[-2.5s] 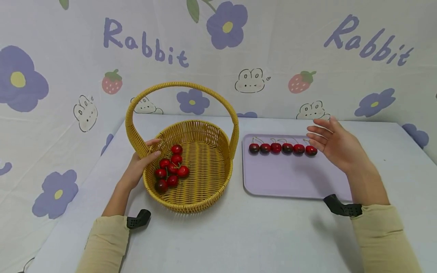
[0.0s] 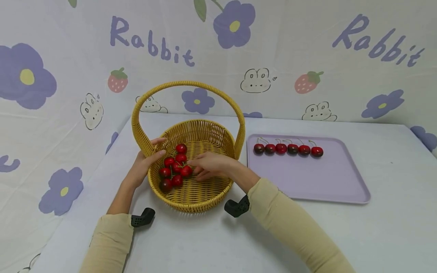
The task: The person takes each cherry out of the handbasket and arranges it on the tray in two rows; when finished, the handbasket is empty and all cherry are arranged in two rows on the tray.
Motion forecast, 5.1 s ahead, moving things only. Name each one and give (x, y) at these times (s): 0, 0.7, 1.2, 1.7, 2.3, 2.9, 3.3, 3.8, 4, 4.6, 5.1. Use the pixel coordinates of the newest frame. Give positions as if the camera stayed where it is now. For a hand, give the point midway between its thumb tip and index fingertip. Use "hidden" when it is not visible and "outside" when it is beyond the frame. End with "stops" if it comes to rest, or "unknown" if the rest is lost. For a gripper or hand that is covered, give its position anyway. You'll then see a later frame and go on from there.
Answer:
red cherry: (186, 171) (176, 182) (174, 184) (170, 191) (172, 192) (169, 179) (172, 180) (181, 173) (188, 173) (215, 164) (244, 157)
red cherry: (178, 181) (174, 193) (180, 199) stops
right hand: (196, 162) (187, 175) (184, 179) (180, 185) (179, 188) (175, 173) (177, 178) (184, 172) (191, 170) (217, 162) (244, 152)

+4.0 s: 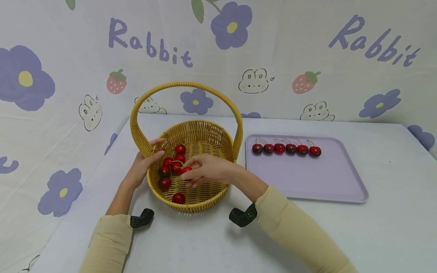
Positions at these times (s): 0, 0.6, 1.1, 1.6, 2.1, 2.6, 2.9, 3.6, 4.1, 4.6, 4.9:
red cherry: (187, 173) (214, 164) (242, 157) (288, 146) (315, 141) (328, 143) (332, 145) (327, 151) stops
right hand: (190, 170) (216, 162) (242, 152) (286, 143) (311, 139) (324, 140) (326, 141) (319, 147) (320, 147) (325, 146) (324, 146)

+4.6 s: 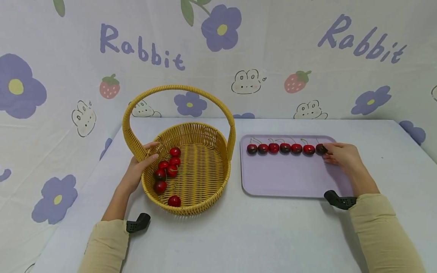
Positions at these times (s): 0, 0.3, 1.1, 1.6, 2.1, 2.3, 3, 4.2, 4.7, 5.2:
right hand: (318, 144) (318, 144) (320, 143) (330, 132) (324, 126) (313, 127) (272, 139) (198, 161) (181, 173) (177, 192)

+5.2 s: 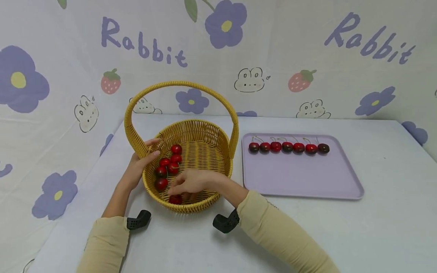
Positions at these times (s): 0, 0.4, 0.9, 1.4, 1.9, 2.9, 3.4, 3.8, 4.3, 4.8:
red cherry: (175, 199) (175, 198) (177, 188) (187, 176) (207, 173) (257, 143) (255, 159) (256, 163) stops
right hand: (179, 190) (181, 195) (183, 185) (190, 173) (209, 169) (256, 142) (255, 157) (255, 161) stops

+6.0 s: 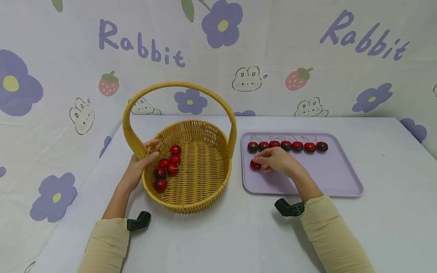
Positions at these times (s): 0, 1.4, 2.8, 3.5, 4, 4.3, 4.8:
red cherry: (160, 184) (160, 184) (160, 184) (160, 184) (164, 193) (167, 190) (177, 179)
right hand: (256, 157) (252, 132) (177, 167) (170, 172) (166, 185) (170, 184) (181, 173)

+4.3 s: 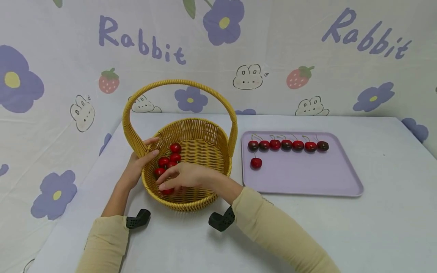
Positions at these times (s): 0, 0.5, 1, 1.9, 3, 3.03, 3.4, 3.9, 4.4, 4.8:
red cherry: (167, 189) (177, 177) (187, 167) (200, 161) (255, 163) (258, 162) (269, 159) stops
right hand: (169, 182) (181, 172) (191, 165) (204, 157) (255, 159) (257, 159) (267, 155) stops

